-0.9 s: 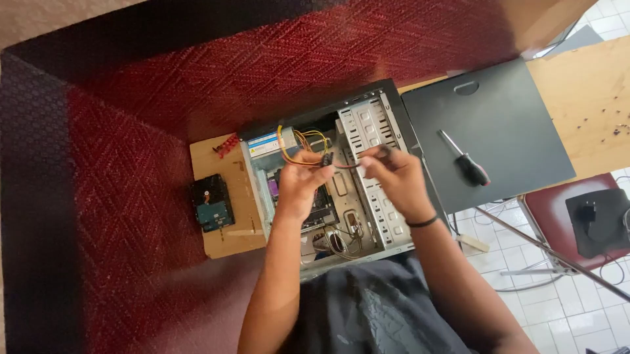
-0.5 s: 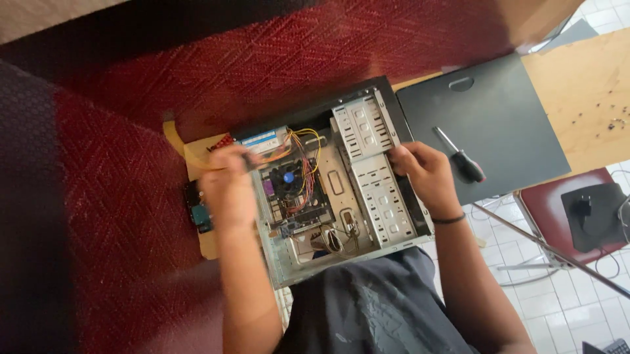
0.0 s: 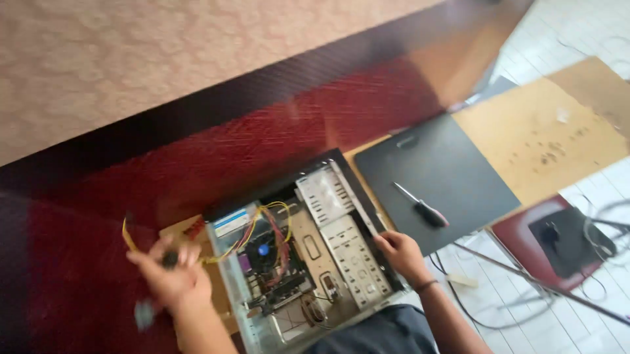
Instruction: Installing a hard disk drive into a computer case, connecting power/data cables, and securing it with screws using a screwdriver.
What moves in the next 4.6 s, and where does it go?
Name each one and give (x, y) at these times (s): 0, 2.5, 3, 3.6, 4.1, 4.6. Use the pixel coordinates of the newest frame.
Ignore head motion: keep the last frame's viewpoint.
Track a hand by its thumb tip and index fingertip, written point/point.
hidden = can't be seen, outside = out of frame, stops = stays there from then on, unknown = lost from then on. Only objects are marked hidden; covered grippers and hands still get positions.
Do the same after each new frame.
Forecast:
yellow, red and black power cable bundle: (192, 259) (326, 176) stops
3.5-inch hard disk drive: (146, 311) (146, 311) (146, 311) (146, 311) (157, 295) (163, 283)
right hand: (376, 239)/(376, 245) (430, 281)/(427, 283) (425, 295)/(424, 301) (414, 290)/(416, 287) (445, 271)/(443, 263) (429, 339)/(432, 346)

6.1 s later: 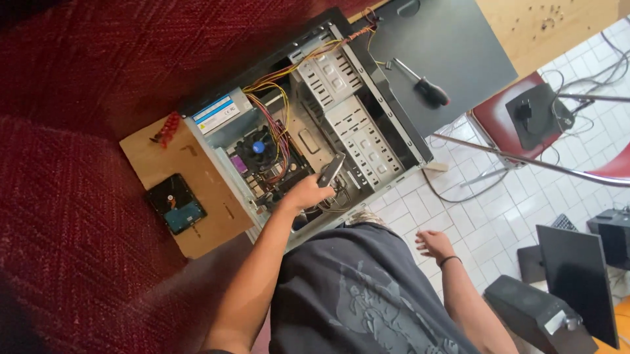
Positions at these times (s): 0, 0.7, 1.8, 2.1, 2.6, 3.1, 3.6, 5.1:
3.5-inch hard disk drive: (331, 171) (338, 187) (394, 138) (393, 133) (339, 185) (338, 201) (340, 198) (348, 202)
left hand: (337, 194)/(328, 181) (337, 207)/(328, 185) (349, 195)/(348, 191) (348, 212)/(328, 221) (322, 224)/(316, 219) (323, 222)/(320, 191) (330, 215)/(324, 209) (329, 220)/(335, 202)
right hand: (416, 231)/(415, 234) (419, 215)/(418, 219) (413, 145)/(417, 130) (419, 148)/(418, 144) (361, 189)/(363, 174) (359, 200)/(358, 185) (421, 138)/(420, 134) (417, 138)/(413, 136)

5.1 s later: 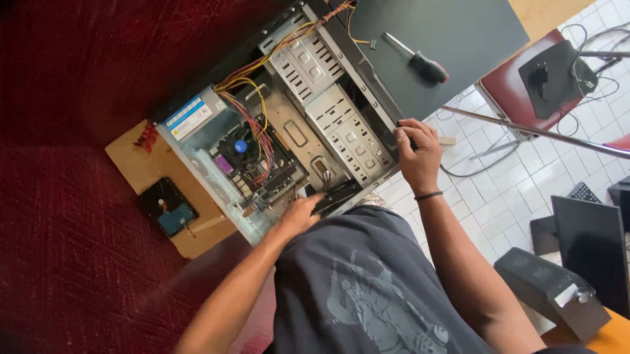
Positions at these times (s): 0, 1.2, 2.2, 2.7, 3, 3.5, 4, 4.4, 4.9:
3.5-inch hard disk drive: (337, 198) (342, 193) (337, 200) (336, 197) (336, 194) (322, 196) (309, 186) (325, 182) (333, 195)
left hand: (319, 216)/(324, 197) (329, 212)/(332, 193) (326, 217)/(334, 195) (325, 213)/(332, 192) (326, 215)/(328, 193) (310, 215)/(311, 203) (303, 210)/(302, 208) (321, 205)/(310, 200) (327, 211)/(326, 190)
right hand: (400, 133)/(396, 131) (400, 135)/(397, 131) (399, 133)/(395, 131) (399, 134)/(395, 131) (399, 133)/(396, 130) (371, 160)/(371, 149) (352, 184)/(348, 176) (422, 153)/(417, 156) (402, 144)/(402, 143)

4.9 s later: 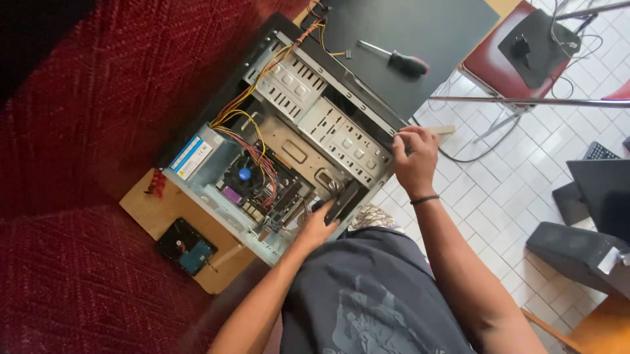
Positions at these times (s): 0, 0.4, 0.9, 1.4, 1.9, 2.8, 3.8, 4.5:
3.5-inch hard disk drive: (342, 202) (346, 201) (349, 196) (347, 196) (346, 197) (346, 201) (321, 190) (339, 206)
left hand: (339, 219)/(334, 199) (341, 219)/(339, 197) (361, 203)/(345, 198) (355, 206)/(339, 205) (351, 206)/(340, 201) (349, 214)/(342, 203) (336, 205)/(341, 180) (346, 229)/(343, 205)

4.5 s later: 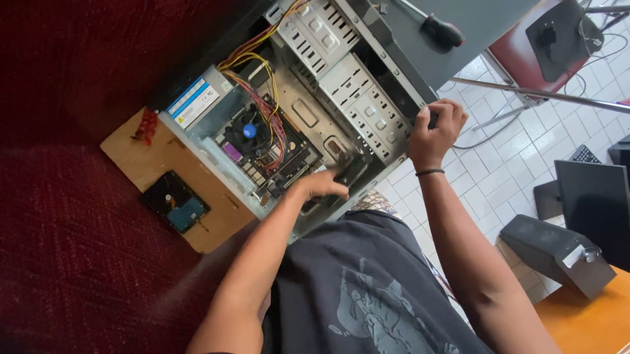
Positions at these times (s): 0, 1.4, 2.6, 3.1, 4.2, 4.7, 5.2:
3.5-inch hard disk drive: (346, 175) (361, 169) (349, 173) (346, 172) (317, 142) (314, 127) (313, 150)
left hand: (353, 200)/(350, 175) (366, 175)/(358, 173) (345, 191)/(342, 170) (340, 185)/(341, 171) (287, 143)/(333, 156) (271, 119)/(344, 136) (318, 165)/(304, 139)

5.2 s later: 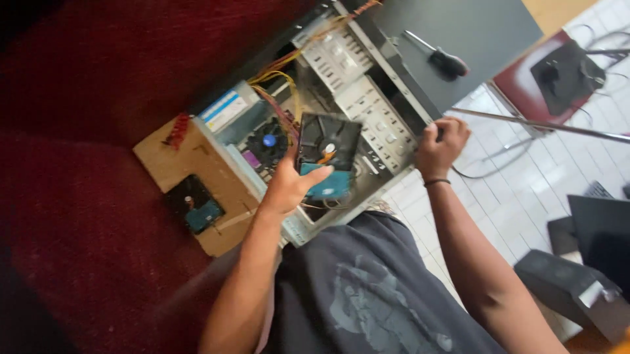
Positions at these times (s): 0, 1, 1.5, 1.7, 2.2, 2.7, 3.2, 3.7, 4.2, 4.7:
3.5-inch hard disk drive: (328, 157) (352, 175) (363, 177) (367, 176) (367, 178) (372, 177) (368, 180) (369, 180) (371, 178) (367, 182)
left hand: (332, 171)/(320, 148) (348, 190)/(350, 176) (357, 191)/(361, 178) (360, 188)/(364, 176) (357, 190)/(363, 175) (370, 187)/(371, 171) (364, 193)/(366, 176) (364, 193)/(367, 174) (368, 189)/(369, 173) (363, 192)/(366, 175)
right hand: (433, 126)/(436, 128) (431, 126)/(432, 130) (434, 127)/(433, 130) (435, 127)/(434, 129) (433, 126)/(434, 130) (434, 126)/(434, 130) (433, 126)/(433, 129) (446, 123)/(434, 129) (452, 120)/(435, 131) (446, 121)/(437, 134)

